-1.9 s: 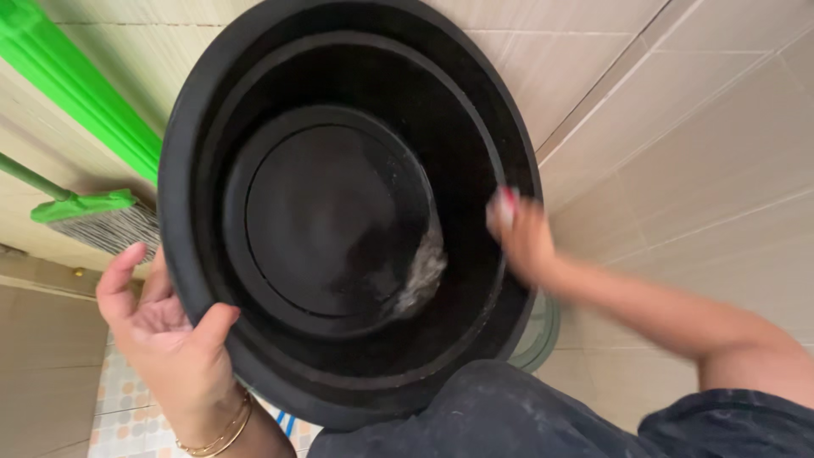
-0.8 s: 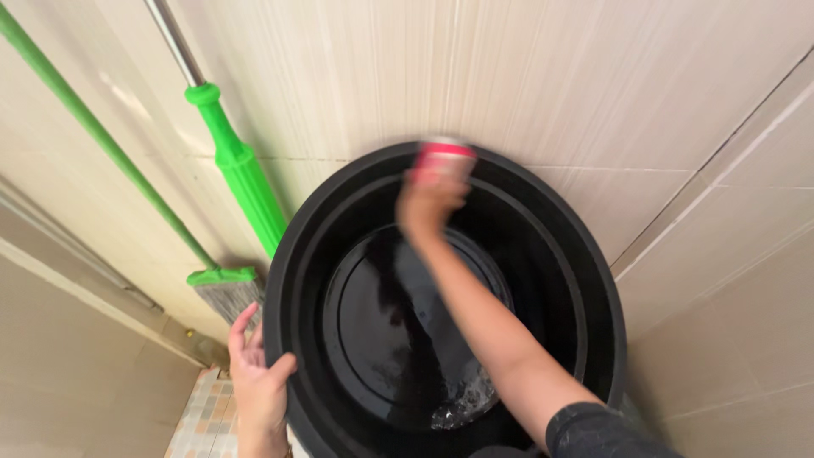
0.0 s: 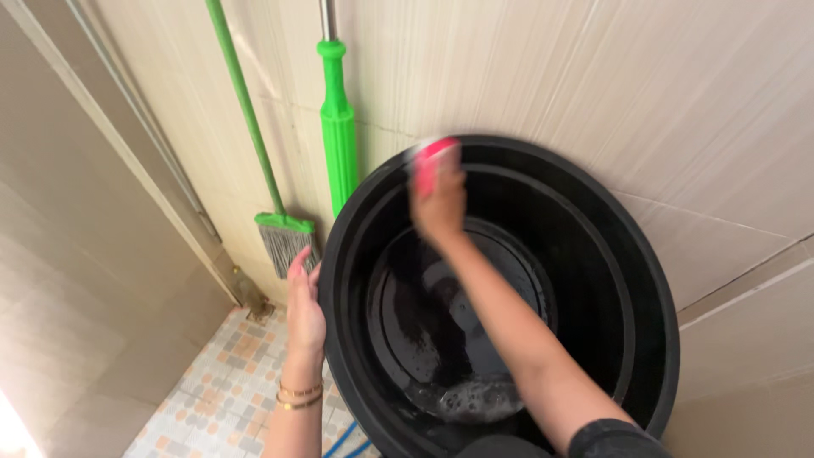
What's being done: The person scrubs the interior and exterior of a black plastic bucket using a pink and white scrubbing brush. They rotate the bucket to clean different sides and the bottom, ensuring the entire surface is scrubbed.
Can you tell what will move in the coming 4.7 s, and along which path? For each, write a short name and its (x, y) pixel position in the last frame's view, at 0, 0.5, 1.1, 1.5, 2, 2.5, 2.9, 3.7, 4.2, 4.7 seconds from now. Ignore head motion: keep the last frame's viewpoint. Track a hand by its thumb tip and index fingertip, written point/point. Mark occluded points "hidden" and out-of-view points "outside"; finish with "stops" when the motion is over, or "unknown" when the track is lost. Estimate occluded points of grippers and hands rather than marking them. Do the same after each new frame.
black plastic bucket: (493, 303) (485, 298) (494, 307) (485, 300) (477, 294) (469, 293) (482, 305) (465, 311) (453, 306) (456, 295)
pink and white scrubbing brush: (434, 164) (418, 174) (416, 178) (373, 351) (387, 259) (443, 210) (418, 398) (501, 334) (494, 234) (378, 332)
left hand: (296, 269)/(309, 246) (274, 282)/(304, 254) (308, 283)/(314, 259) (324, 289)/(315, 258) (324, 291)/(311, 257) (310, 295)/(298, 263) (325, 325)/(306, 275) (319, 355)/(299, 291) (308, 356)/(285, 294) (336, 332)/(313, 272)
right hand: (417, 181)/(435, 164) (387, 198)/(433, 167) (398, 201)/(430, 169) (371, 364)/(376, 319) (385, 255)/(413, 231) (433, 199)/(463, 185) (431, 418)/(403, 390) (506, 360)/(500, 348) (486, 243)/(499, 220) (378, 346)/(375, 323)

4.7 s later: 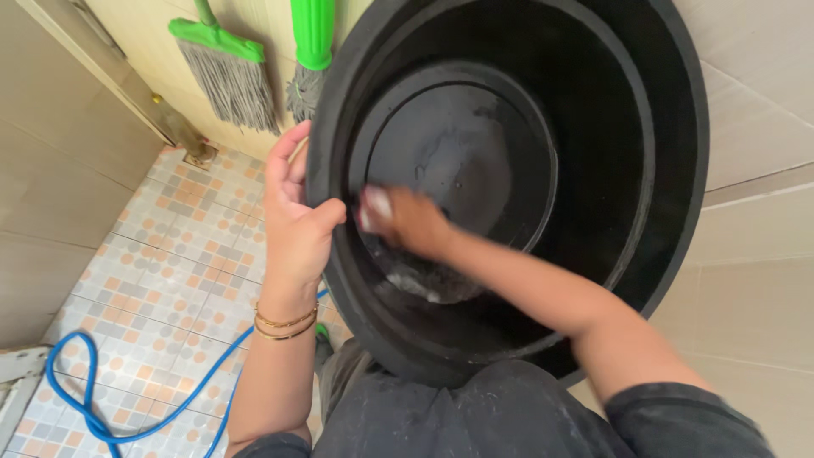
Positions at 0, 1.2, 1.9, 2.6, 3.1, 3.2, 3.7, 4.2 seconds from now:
black plastic bucket: (500, 176) (511, 171) (506, 176) (508, 190) (513, 185) (518, 184) (512, 179) (526, 209)
pink and white scrubbing brush: (374, 210) (412, 273) (410, 267) (378, 259) (514, 281) (485, 309) (704, 248) outside
left hand: (340, 208)/(309, 124) (357, 200)/(325, 108) (367, 200)/(313, 119) (352, 205)/(311, 122) (413, 364)/(384, 303) (407, 360)/(374, 303) (420, 339)/(386, 283) (243, 238)/(268, 202)
right hand: (373, 224)/(370, 199) (414, 293)/(397, 269) (415, 278)/(407, 261) (376, 273)/(386, 244) (510, 298)/(496, 283) (484, 320)/(465, 293) (728, 238)/(708, 225) outside

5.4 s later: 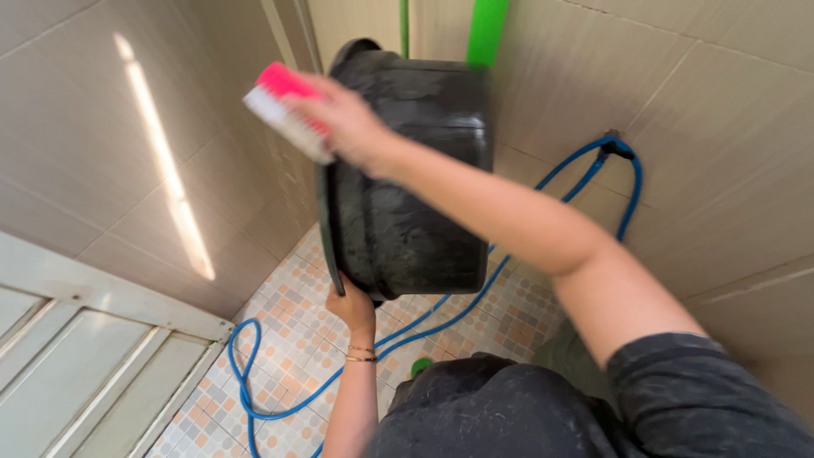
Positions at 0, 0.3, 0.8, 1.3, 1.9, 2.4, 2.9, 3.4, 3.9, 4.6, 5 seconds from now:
black plastic bucket: (404, 176) (411, 226) (412, 244) (408, 235) (491, 151) (569, 167) (552, 164) (565, 157) (560, 141) (620, 130) (646, 133)
pink and white scrubbing brush: (290, 108) (404, 157) (393, 206) (491, 175) (689, 203) (724, 173) (731, 179) (651, 43) (569, 76) (606, 7) outside
left hand: (340, 271)/(355, 285) (333, 238)/(325, 245) (349, 248)/(341, 255) (349, 257)/(342, 259) (320, 202)/(338, 228) (425, 218)/(428, 232) (444, 210)/(441, 233) (465, 184)/(451, 208) (456, 173)/(447, 199) (543, 180)/(515, 165) (580, 216)/(546, 177)
right hand: (293, 100)/(290, 79) (398, 194)/(397, 155) (385, 223)/(396, 192) (498, 173)/(508, 159) (707, 205)/(698, 191) (720, 172)/(718, 161) (693, 207)/(757, 153) (626, 94)/(621, 51) (567, 117)/(542, 95) (581, 55)/outside (615, 32)/outside

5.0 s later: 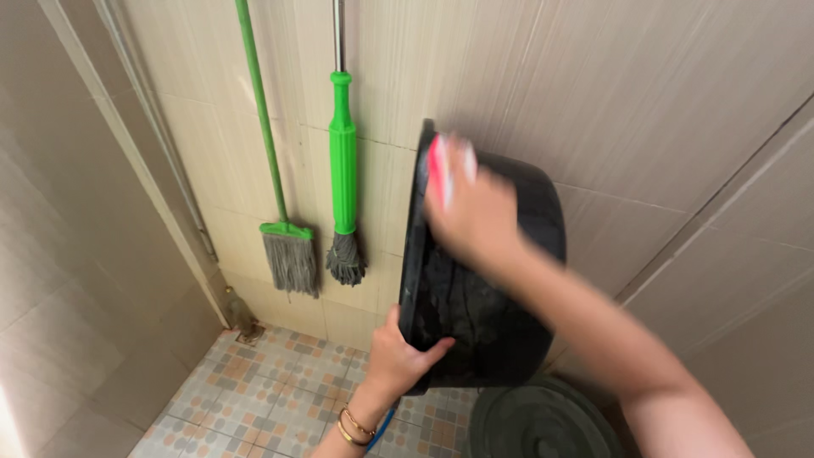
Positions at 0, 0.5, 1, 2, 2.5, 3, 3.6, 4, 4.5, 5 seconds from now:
black plastic bucket: (481, 261) (480, 257) (472, 252) (498, 246) (488, 246) (498, 238) (493, 246) stops
pink and white scrubbing brush: (450, 170) (433, 220) (459, 225) (517, 240) (493, 199) (469, 178) (462, 304) (520, 204) (534, 213) (551, 270)
left hand: (452, 338)/(416, 307) (449, 324)/(422, 297) (445, 313)/(408, 291) (460, 300)/(454, 304) (442, 272)/(438, 282) (437, 278)/(436, 268) (426, 259)/(430, 271) (448, 265)/(447, 265) (451, 261)/(447, 263) (443, 262)/(444, 265)
right hand: (435, 194)/(459, 146) (430, 251)/(413, 227) (450, 226)/(453, 181) (508, 244)/(552, 211) (488, 206)/(510, 171) (468, 190)/(482, 153) (451, 317)/(456, 289) (502, 225)/(523, 199) (516, 234)/(542, 201) (518, 283)/(558, 259)

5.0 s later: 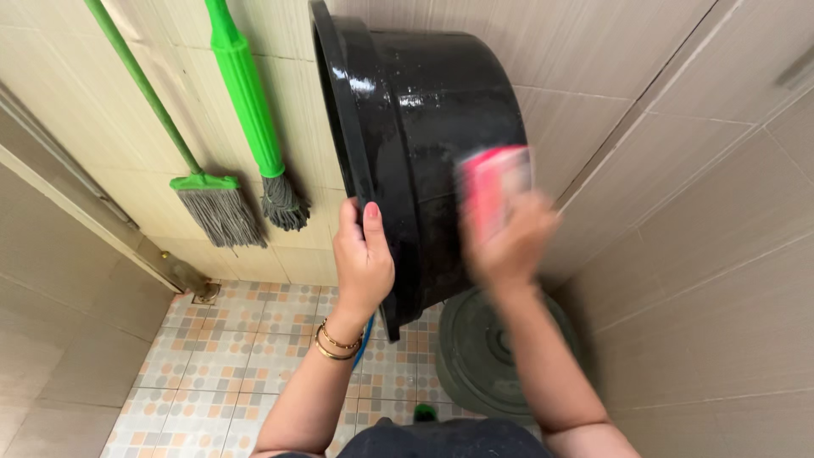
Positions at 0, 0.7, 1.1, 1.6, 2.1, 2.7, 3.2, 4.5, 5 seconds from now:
black plastic bucket: (426, 168) (437, 180) (429, 181) (415, 174) (421, 156) (412, 146) (423, 155) (433, 149) (434, 159)
pink and white scrubbing brush: (495, 188) (552, 112) (454, 48) (467, 109) (441, 202) (452, 95) (399, 269) (457, 191) (340, 63)
left hand: (375, 203)/(379, 205) (411, 242)/(409, 234) (399, 241)/(394, 232) (356, 212)/(362, 212) (352, 176)/(358, 183) (362, 167)/(366, 172) (352, 167)/(364, 154) (419, 287)/(362, 219) (415, 268)/(380, 250)
right hand: (462, 208)/(501, 174) (514, 123)/(543, 87) (434, 69)/(450, 39) (441, 125)/(463, 94) (433, 217)/(456, 195) (422, 125)/(443, 77) (384, 276)/(395, 231) (437, 211)/(467, 173) (351, 145)/(318, 110)

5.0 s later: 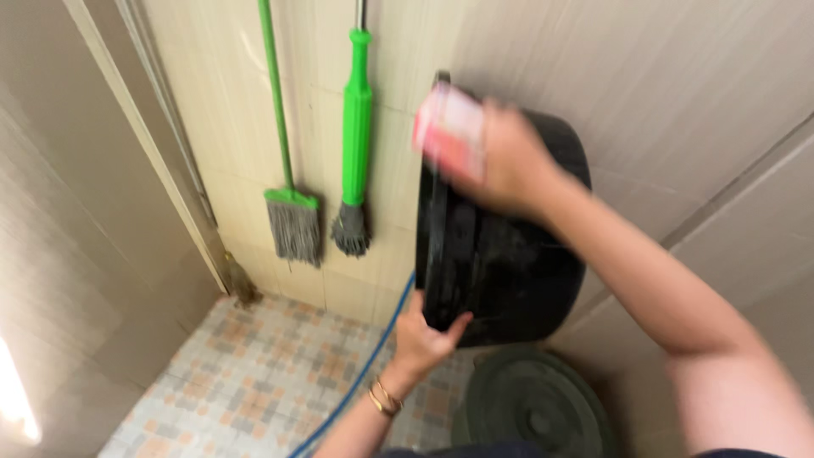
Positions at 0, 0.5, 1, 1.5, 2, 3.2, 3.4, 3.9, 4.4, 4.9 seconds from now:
black plastic bucket: (501, 223) (468, 218) (449, 227) (448, 238) (479, 214) (480, 226) (489, 228) (488, 225) (510, 232) (509, 218)
pink and white scrubbing brush: (450, 131) (428, 250) (415, 303) (549, 230) (469, 199) (593, 179) (552, 186) (540, 167) (559, 303) (511, 302)
left hand: (463, 317)/(435, 292) (447, 300)/(415, 279) (430, 300)/(400, 276) (443, 300)/(408, 281) (474, 293)/(443, 273) (487, 292)/(466, 274) (490, 292)/(472, 273) (490, 301)/(473, 286) (476, 295)/(465, 276) (475, 289)/(460, 269)
right hand: (441, 194)/(423, 162) (434, 248)/(415, 230) (411, 305)/(393, 292) (523, 232)/(542, 210) (452, 223)/(464, 191) (570, 181)/(601, 156) (525, 201)/(551, 169) (518, 182)/(524, 156) (537, 301)/(576, 282) (510, 307)/(552, 288)

